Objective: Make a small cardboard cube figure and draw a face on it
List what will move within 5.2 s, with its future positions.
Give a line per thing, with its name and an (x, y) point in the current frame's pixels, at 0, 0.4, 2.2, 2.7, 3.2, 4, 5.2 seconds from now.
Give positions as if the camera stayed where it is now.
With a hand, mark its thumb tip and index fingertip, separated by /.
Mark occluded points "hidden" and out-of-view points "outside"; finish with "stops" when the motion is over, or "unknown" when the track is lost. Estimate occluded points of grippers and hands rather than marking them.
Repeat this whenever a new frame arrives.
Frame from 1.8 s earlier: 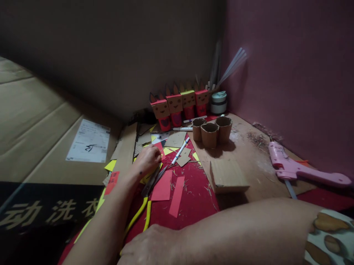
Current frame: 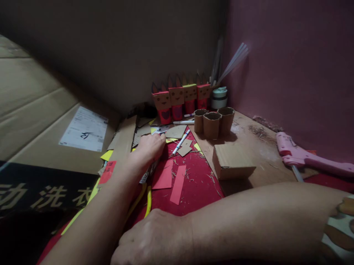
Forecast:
large yellow paper sheet: hidden (164, 125) hidden hidden (124, 113) (87, 65) (121, 127)
left hand: (165, 150)/(162, 142) (150, 136)/(148, 139) unknown
right hand: outside outside outside outside outside/(130, 264) outside/(130, 262) (106, 242)/(132, 230)

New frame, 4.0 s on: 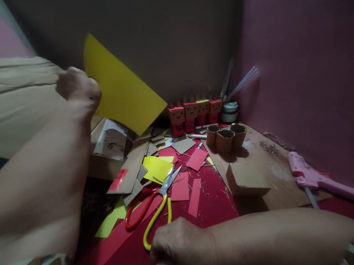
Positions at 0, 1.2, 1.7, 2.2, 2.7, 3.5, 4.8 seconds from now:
large yellow paper sheet: (122, 88) (144, 139) stops
wide bright yellow paper strip: (158, 169) (158, 169) (158, 169) (158, 169) (158, 169) (157, 168) (169, 152)
left hand: (101, 78)/(86, 77) (166, 228)/(174, 229) outside outside outside (154, 187)/(155, 175) (146, 187)/(151, 184)
right hand: outside (164, 246)/(167, 237) outside outside (156, 165)/(158, 160) (162, 166)/(166, 161) (165, 136)/(168, 133)

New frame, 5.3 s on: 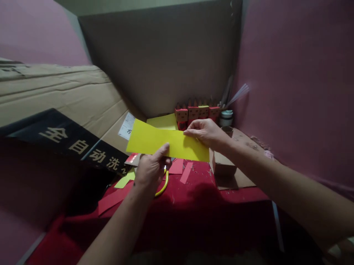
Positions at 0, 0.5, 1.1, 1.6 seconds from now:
wide bright yellow paper strip: (167, 142) (201, 138) (195, 135) (145, 116)
left hand: (171, 142)/(169, 155) (192, 141)/(193, 154) (212, 145)/(212, 164) (164, 128)/(164, 136)
right hand: (183, 132)/(189, 135) (219, 147)/(223, 150) (220, 144)/(228, 149) (229, 133)/(234, 137)

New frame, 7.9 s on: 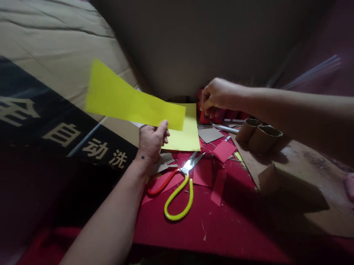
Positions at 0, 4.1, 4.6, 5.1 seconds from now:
wide bright yellow paper strip: (134, 103) (180, 188) (181, 188) (191, 186)
left hand: (168, 121)/(170, 136) (166, 168)/(163, 160) (155, 167)/(151, 159) (147, 165)/(143, 159)
right hand: (197, 105)/(199, 109) (212, 187)/(220, 187) (211, 186)/(222, 189) (214, 180)/(221, 182)

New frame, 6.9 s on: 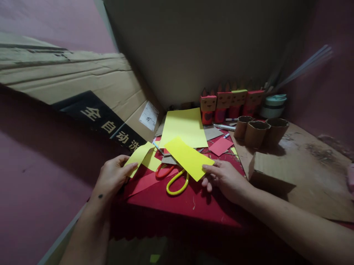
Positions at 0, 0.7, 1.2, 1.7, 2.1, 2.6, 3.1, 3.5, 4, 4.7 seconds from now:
wide bright yellow paper strip: (189, 158) (176, 151) stops
narrow pale yellow paper strip: (139, 156) (140, 159) (190, 184) (194, 179) (195, 166) (190, 177) (195, 178) (194, 175) (192, 175) (193, 178)
small pale yellow paper scrap: (153, 163) (153, 163) (153, 163) (153, 163) (153, 163) (153, 163) (149, 165) (150, 165) (148, 162) (144, 151)
left hand: (138, 163)/(136, 163) (145, 162)/(143, 169) (187, 185)/(180, 200) (196, 199)/(180, 212) (153, 169)/(158, 163) (162, 163)/(163, 158) (156, 166)/(157, 163) (152, 167)/(156, 164) (152, 166)/(149, 164) (147, 150)/(144, 151)
right hand: (199, 166)/(202, 170) (204, 160)/(207, 151) (194, 175)/(190, 170) (196, 175)/(198, 173) (196, 167)/(205, 176) (195, 169)/(204, 179) (193, 178)/(197, 175) (195, 182)/(191, 172) (194, 181)/(196, 174) (195, 181)/(199, 172)

